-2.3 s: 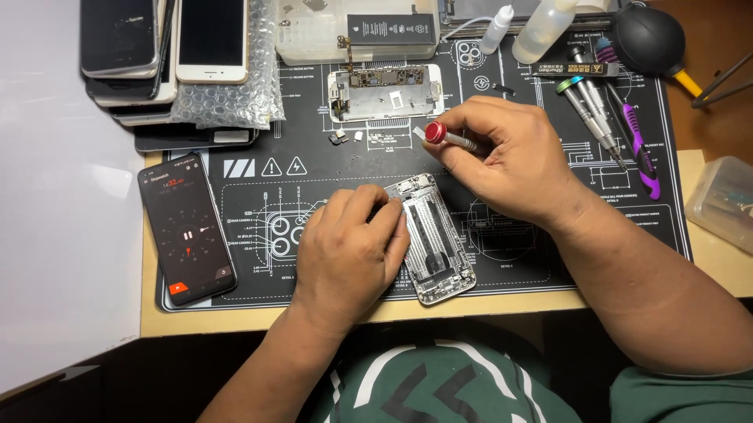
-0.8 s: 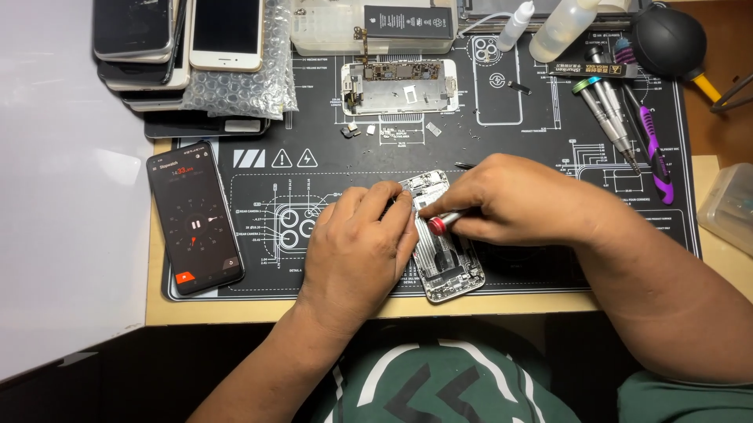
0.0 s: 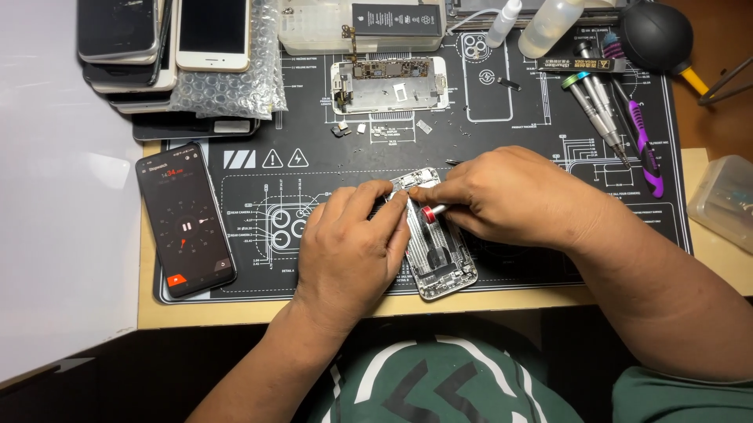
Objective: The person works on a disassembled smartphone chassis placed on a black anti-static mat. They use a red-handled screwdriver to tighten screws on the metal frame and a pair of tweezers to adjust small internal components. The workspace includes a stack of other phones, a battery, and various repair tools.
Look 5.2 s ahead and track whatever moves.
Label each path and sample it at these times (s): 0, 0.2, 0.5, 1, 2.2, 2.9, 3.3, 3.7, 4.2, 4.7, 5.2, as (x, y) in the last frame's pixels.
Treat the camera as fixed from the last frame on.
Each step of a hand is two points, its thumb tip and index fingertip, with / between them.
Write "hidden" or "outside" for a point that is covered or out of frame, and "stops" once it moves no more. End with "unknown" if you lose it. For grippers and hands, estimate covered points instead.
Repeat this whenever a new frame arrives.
red-capped precision screwdriver: (444, 208) (448, 216) (454, 196) (452, 205) (449, 201) (478, 151) (464, 163) (462, 173) (466, 174) (462, 171) (459, 171)
right hand: (449, 212)/(422, 204) (454, 222)/(411, 198) (460, 204)/(425, 184) (458, 212)/(420, 192) (461, 208)/(422, 186) (448, 168)/(439, 175) (436, 188)/(433, 186) (436, 196)/(431, 191) (441, 197)/(426, 187) (437, 193)/(426, 185) (436, 194)/(426, 183)

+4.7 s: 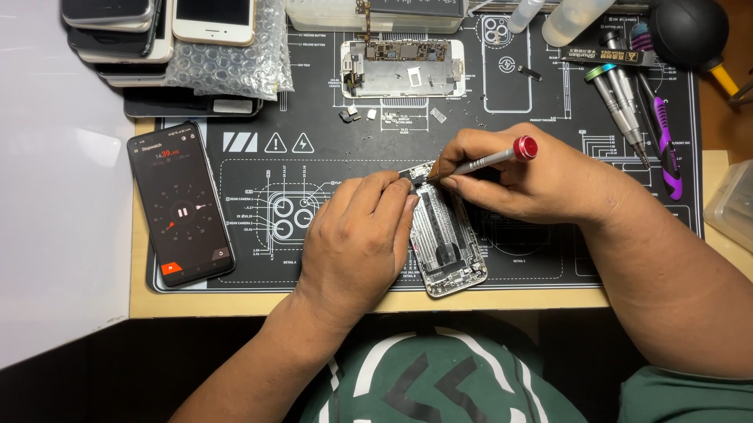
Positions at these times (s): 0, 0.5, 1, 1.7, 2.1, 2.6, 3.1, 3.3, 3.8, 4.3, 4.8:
red-capped precision screwdriver: (478, 165) (473, 164) (496, 154) (455, 201) (449, 205) (470, 209) (476, 211) (475, 218) (465, 227) (463, 233) (448, 196)
open silver phone chassis: (442, 230) (444, 230) (444, 230) (444, 231) (444, 230) (442, 226) (438, 215) (436, 216) (438, 220) (440, 222) (440, 226)
right hand: (449, 187)/(438, 178) (448, 187)/(438, 175) (457, 165)/(453, 163) (441, 174)/(433, 164) (457, 170)/(445, 170) (455, 183)/(432, 167) (457, 193)/(431, 171) (471, 194)/(433, 171) (477, 205)/(430, 175) (471, 209)/(427, 173) (431, 174)/(429, 156)

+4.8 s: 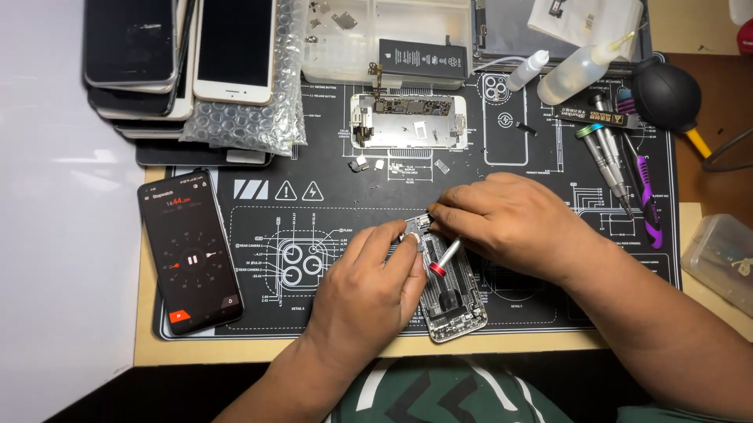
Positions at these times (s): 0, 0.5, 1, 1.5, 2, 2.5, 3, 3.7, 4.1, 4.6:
red-capped precision screwdriver: (453, 249) (432, 256) (455, 262) (495, 244) (502, 296) (499, 290) (537, 189) (555, 181) stops
black tweezers: (497, 210) (497, 210) (497, 210) (497, 210) (497, 210) (497, 210) (497, 210) (494, 213) (467, 233) (461, 229)
left hand: (414, 253)/(411, 251) (417, 260)/(412, 241) (415, 256)/(419, 231) (425, 253)/(416, 232) stops
right hand: (437, 226)/(435, 210) (442, 221)/(432, 215) (462, 233)/(449, 220) (482, 240)/(453, 213) (459, 270)/(451, 261) (457, 263)/(448, 255) (540, 192)/(541, 174) (501, 216)/(507, 207) (492, 236)/(478, 225) (485, 227)/(472, 224)

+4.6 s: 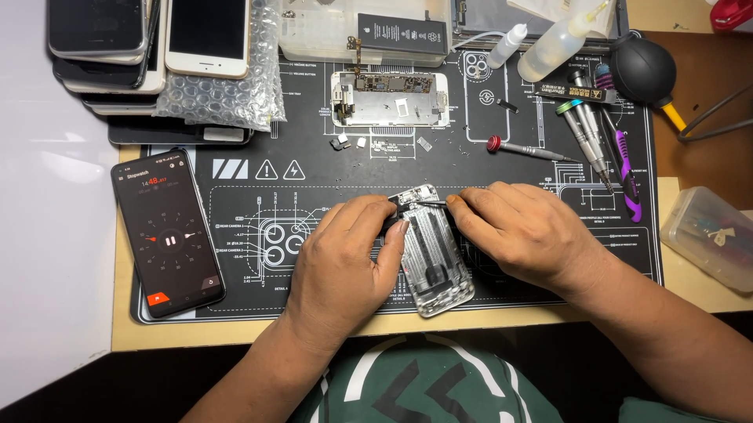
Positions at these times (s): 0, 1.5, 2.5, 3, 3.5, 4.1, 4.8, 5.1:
black tweezers: (444, 204) (450, 197) (450, 201) (448, 199) (448, 199) (476, 237) (438, 229) (431, 227)
open silver phone chassis: (431, 250) (439, 238) stops
right hand: (467, 201)/(454, 199) (467, 202)/(456, 194) (465, 208)/(455, 201) (461, 203)/(453, 199) (463, 201)/(454, 198) (446, 222)/(444, 190) (447, 221)/(422, 203) (450, 218)/(420, 207)

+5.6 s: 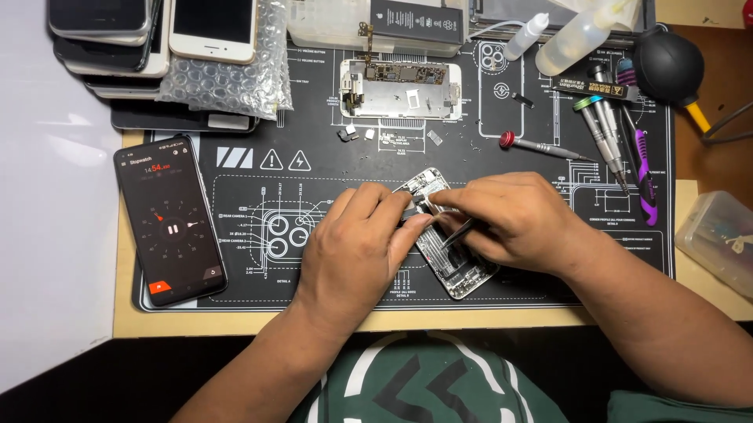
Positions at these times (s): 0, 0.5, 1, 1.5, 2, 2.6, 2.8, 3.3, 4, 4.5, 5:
black tweezers: (461, 230) (442, 218) (435, 217) (438, 236) (443, 256) (438, 273) (443, 278) (439, 250) (436, 246) (450, 229) (597, 354)
left hand: (427, 219)/(406, 204) (405, 221)/(404, 205) (383, 219)/(402, 197) (409, 223)/(403, 200) (405, 215)/(403, 191) (408, 215)/(402, 197) (410, 215)/(402, 197) (419, 233)/(402, 196) (382, 226)/(408, 198) (412, 230)/(408, 200) (410, 217)/(409, 197)
right hand: (448, 218)/(434, 200) (437, 204)/(424, 188) (441, 205)/(420, 187) (431, 213)/(419, 202) (430, 232)/(423, 215) (432, 249)/(412, 229) (446, 244)/(409, 232) (446, 229)/(412, 208) (452, 226)/(409, 209) (456, 234)/(437, 197) (562, 330)/(554, 319)

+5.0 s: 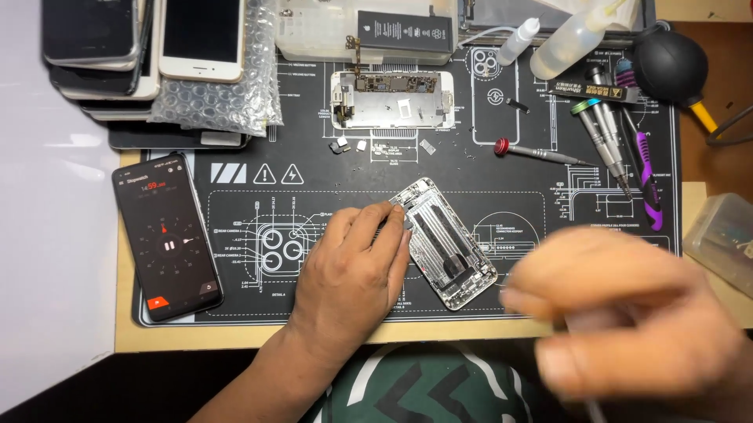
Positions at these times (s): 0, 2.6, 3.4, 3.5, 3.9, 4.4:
red-capped precision screwdriver: (544, 154) (544, 154) (544, 154) (544, 154) (552, 155) (588, 125)
black tweezers: (588, 376) (526, 212) (511, 211) stops
left hand: (403, 231)/(401, 210) (407, 231)/(404, 210) (415, 238)/(403, 216) (415, 237)/(405, 216) (417, 236)/(404, 216) (414, 237)/(405, 229)
right hand: (546, 356)/(539, 343) (563, 204)/(534, 193) (540, 169)/(533, 150) (562, 155)/(567, 136) (558, 159)/(559, 149) (570, 140)/(575, 125)

